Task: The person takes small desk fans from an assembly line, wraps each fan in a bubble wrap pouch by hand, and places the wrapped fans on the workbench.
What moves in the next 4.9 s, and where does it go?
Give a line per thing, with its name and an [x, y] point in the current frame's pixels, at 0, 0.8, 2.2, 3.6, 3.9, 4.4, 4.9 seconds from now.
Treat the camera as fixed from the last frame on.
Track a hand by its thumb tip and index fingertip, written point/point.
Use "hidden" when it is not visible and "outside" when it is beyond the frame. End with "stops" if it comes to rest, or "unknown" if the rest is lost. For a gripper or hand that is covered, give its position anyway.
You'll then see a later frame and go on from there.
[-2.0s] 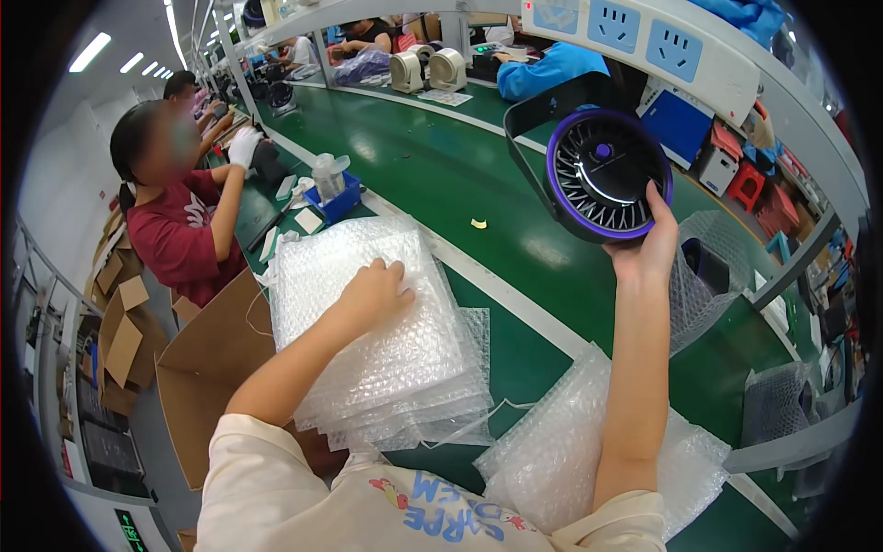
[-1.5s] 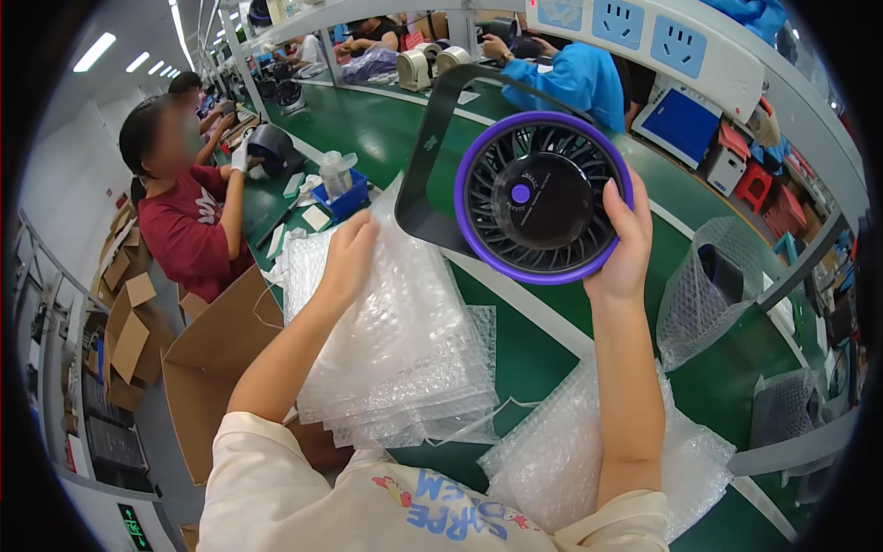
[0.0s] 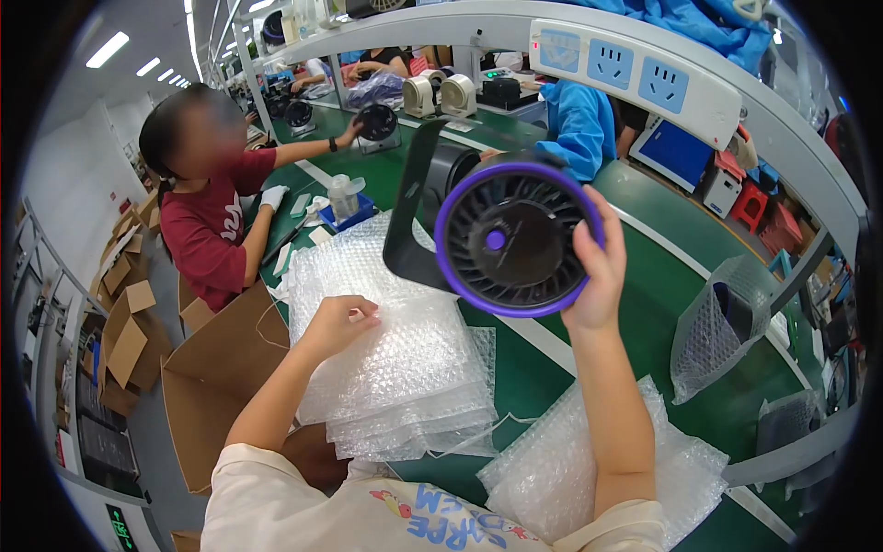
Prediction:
black desk fan with purple rim: [516, 237] [465, 285] [670, 289] [709, 317] stops
black desk fan with purple rim: [453, 166] [453, 166] [453, 166] [541, 212] [595, 221] [611, 212] [562, 227]
clear bubble wrap pouch: [375, 310] [344, 234] [664, 311] [702, 331] stops
left hand: [377, 321]/[372, 310] [449, 294]/[440, 286] outside [539, 241]/[555, 213] [518, 258]/[531, 245] [390, 318]/[392, 282] [422, 323]/[405, 313]
right hand: [575, 225]/[582, 189] [495, 262]/[522, 224] [674, 264]/[688, 253] [596, 217]/[575, 231] [635, 223]/[614, 213] [664, 205]/[654, 197] [622, 212]/[613, 201]

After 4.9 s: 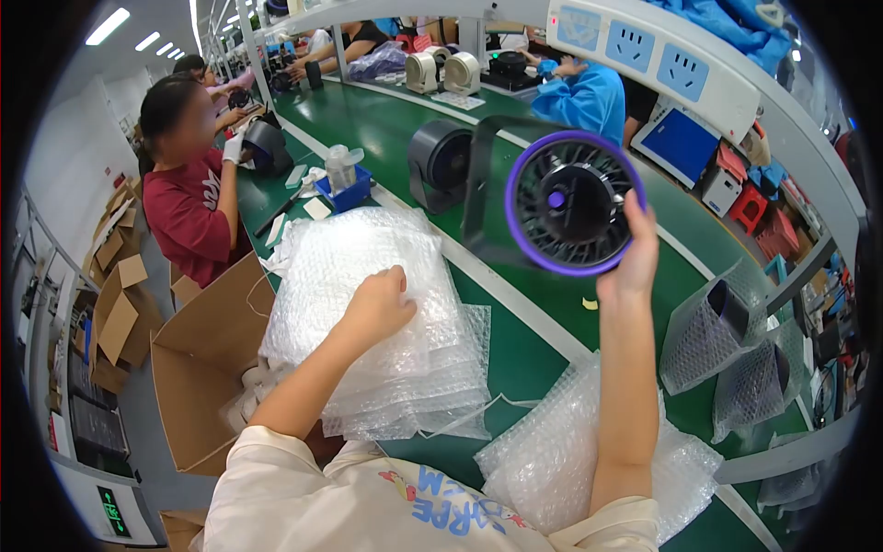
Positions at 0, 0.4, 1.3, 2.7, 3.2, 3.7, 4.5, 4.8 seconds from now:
black desk fan with purple rim: [570, 203] [448, 248] [447, 249] [619, 235] [651, 263] [683, 280] stops
black desk fan with purple rim: [441, 160] [441, 160] [441, 160] [441, 160] [441, 160] [441, 160] [512, 188] [564, 190]
clear bubble wrap pouch: [356, 287] [338, 288] [319, 232] [608, 244] [647, 277] [701, 305] stops
left hand: [416, 298]/[399, 287] [386, 261]/[394, 249] [373, 254]/[357, 263] [440, 300]/[443, 279] [412, 290]/[412, 282] [401, 291]/[410, 282] [532, 194]/[496, 155] [564, 258]/[592, 233]
right hand: [632, 192]/[622, 181] [528, 258]/[554, 188] [501, 258]/[541, 201] [631, 213]/[660, 194] [650, 229]/[677, 222] [574, 230]/[581, 210] [585, 215]/[589, 211] [604, 206]/[574, 213]

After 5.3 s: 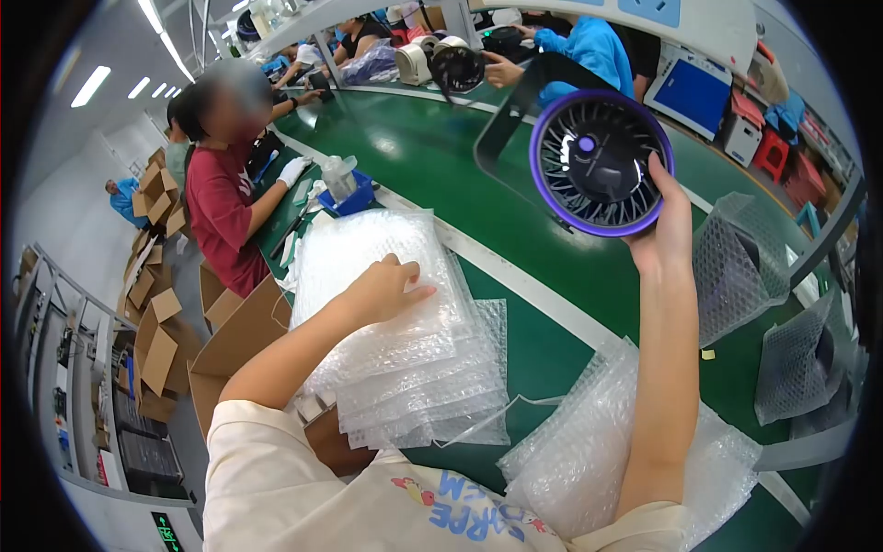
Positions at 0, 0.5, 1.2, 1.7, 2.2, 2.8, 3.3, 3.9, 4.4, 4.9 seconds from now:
black desk fan with purple rim: [599, 163] [508, 205] [496, 237] [560, 237] [613, 228] [666, 234] [671, 223] [707, 240] stops
black desk fan with purple rim: [458, 69] [458, 69] [458, 69] [458, 69] [458, 69] [458, 69] [458, 69] [492, 150] [541, 175] [552, 172]
clear bubble wrap pouch: [370, 283] [371, 292] [388, 199] [475, 183] [541, 186] [660, 257] [671, 249] [704, 258] stops
left hand: [422, 293]/[413, 280] [403, 273]/[397, 274] [310, 197]/[323, 190] [410, 206]/[402, 206] [407, 222]/[419, 176] [624, 515]/[600, 504] [582, 434]/[582, 424] [492, 166]/[466, 128] [518, 234]/[546, 214] [402, 295]/[388, 297]
right hand: [652, 153]/[634, 149] [573, 183]/[584, 141] [467, 275]/[514, 186] [504, 227]/[559, 187] [544, 200]/[607, 167] [675, 210]/[687, 188] [677, 199]/[692, 186] [569, 175]/[600, 145] [587, 176]/[553, 182] [589, 170]/[581, 165]

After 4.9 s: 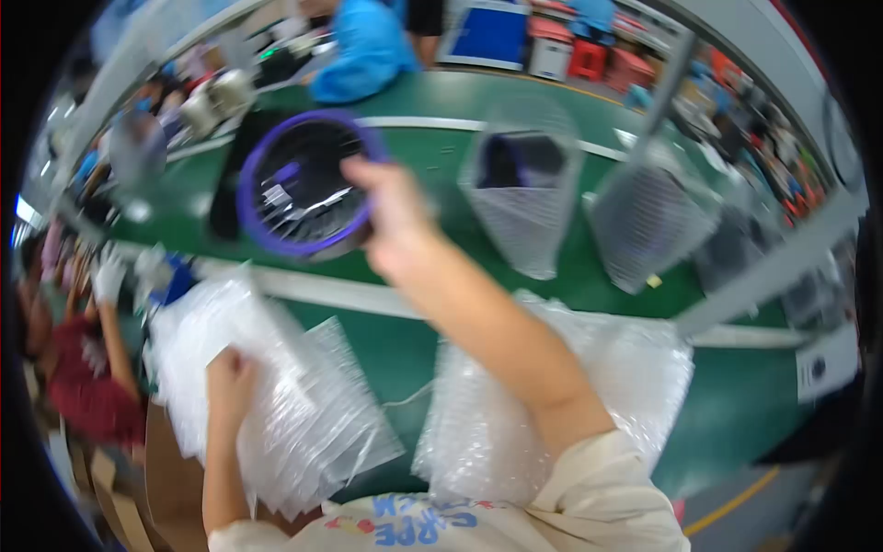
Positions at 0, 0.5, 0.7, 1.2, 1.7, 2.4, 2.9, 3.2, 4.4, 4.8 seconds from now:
black desk fan with purple rim: [309, 184] [264, 278] [254, 303] [241, 322] [231, 332] [216, 326] [266, 272] [233, 319] [380, 165] [380, 165]
clear bubble wrap pouch: [228, 352] [266, 384] [265, 402] [264, 406] [185, 310] [224, 378] [191, 261] [211, 329] [403, 179] [403, 179]
left hand: [246, 362]/[238, 370] [217, 352]/[218, 347] [219, 358]/[227, 350] [168, 342]/[183, 319] [125, 320]/[130, 321] [182, 338]/[188, 327] [277, 353]/[269, 352] [294, 329]/[283, 329] [318, 260]/[325, 237] [298, 254]/[302, 228]
right hand: [344, 163]/[342, 158] [257, 257]/[290, 172] [252, 303]/[271, 203] [271, 337]/[262, 240] [266, 322]/[255, 237] [280, 317]/[285, 219] [318, 224]/[329, 199] [278, 268]/[286, 208] [337, 201]/[335, 179] [315, 248]/[317, 271]

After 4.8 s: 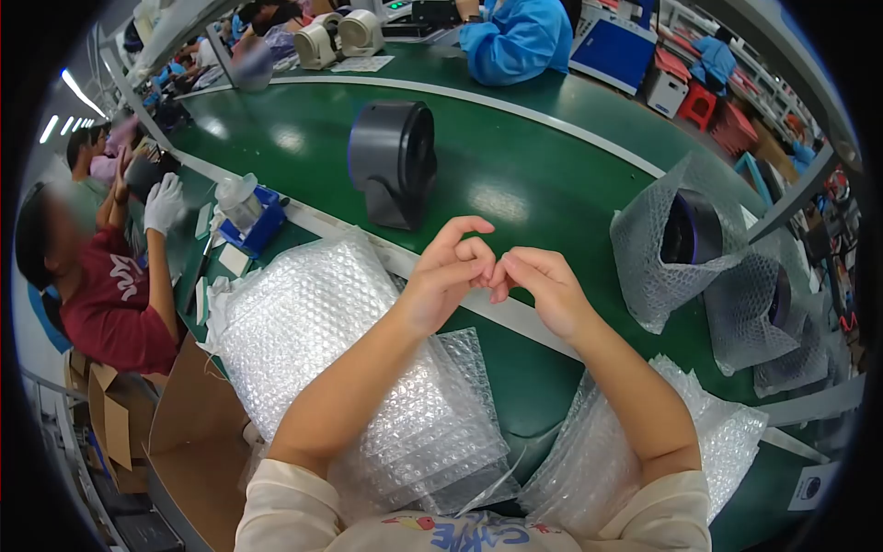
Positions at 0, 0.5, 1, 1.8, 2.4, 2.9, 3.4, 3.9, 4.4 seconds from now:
black desk fan with purple rim: [392, 155] [392, 155] [392, 155] [392, 155] [392, 155] [392, 155] [392, 155] [492, 185] [512, 208]
left hand: [481, 261]/[489, 228] [488, 266]/[487, 234] [489, 267]/[487, 239] [489, 269]/[486, 245] [490, 268]/[487, 247] [488, 261]/[478, 240] [454, 235]/[436, 213] [484, 250]/[482, 240] [493, 269]/[474, 251]
right hand: [505, 261]/[496, 286] [495, 276]/[492, 289] [494, 277]/[492, 289] [494, 280]/[494, 292] [495, 279]/[494, 293] [492, 273]/[492, 289] [489, 269]/[492, 288] [536, 237]/[536, 225] [578, 196]/[567, 198]

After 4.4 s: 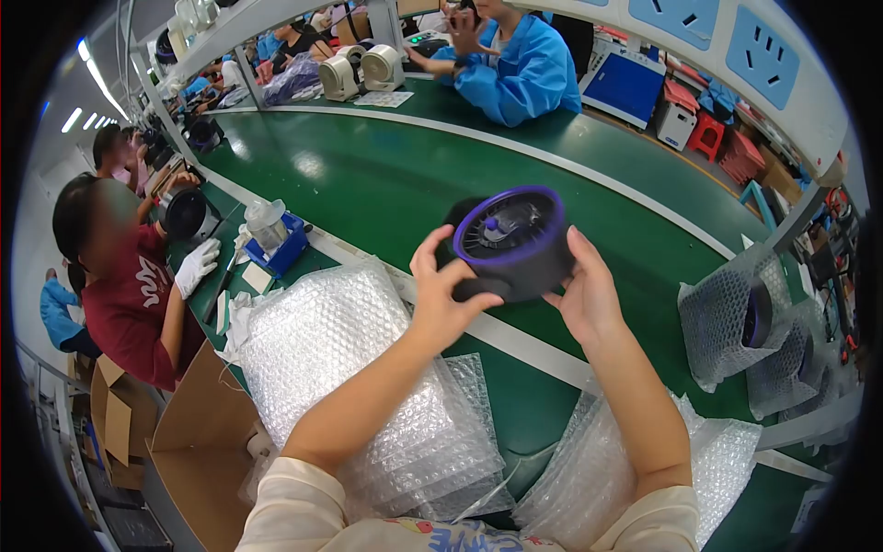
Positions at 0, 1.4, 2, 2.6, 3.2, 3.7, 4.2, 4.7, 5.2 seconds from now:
black desk fan with purple rim: [510, 244] [557, 379] [581, 391] [666, 354] [716, 275] [755, 319] stops
black desk fan with purple rim: hidden hidden hidden [624, 156] [624, 156] [448, 203] [581, 246] [548, 247] [501, 337]
clear bubble wrap pouch: [331, 353] [351, 397] [351, 333] [628, 357] [711, 287] [744, 321] stops
clear bubble wrap pouch: hidden hidden hidden hidden [372, 400] [372, 400] [372, 400] [332, 376] [350, 385]
left hand: [496, 299]/[479, 282] [377, 377]/[378, 388] [427, 383]/[411, 388] [612, 426]/[599, 420] [392, 301]/[363, 252] [433, 209]/[385, 180] [521, 304]/[564, 283] [378, 374]/[369, 363] [343, 357]/[348, 360]
right hand: [572, 234]/[566, 235] [597, 294]/[592, 231] [569, 316]/[568, 264] [581, 322]/[617, 253] [710, 257]/[725, 246] [701, 209]/[705, 193] [609, 226]/[573, 221] [601, 224]/[577, 227] [564, 292]/[564, 228]

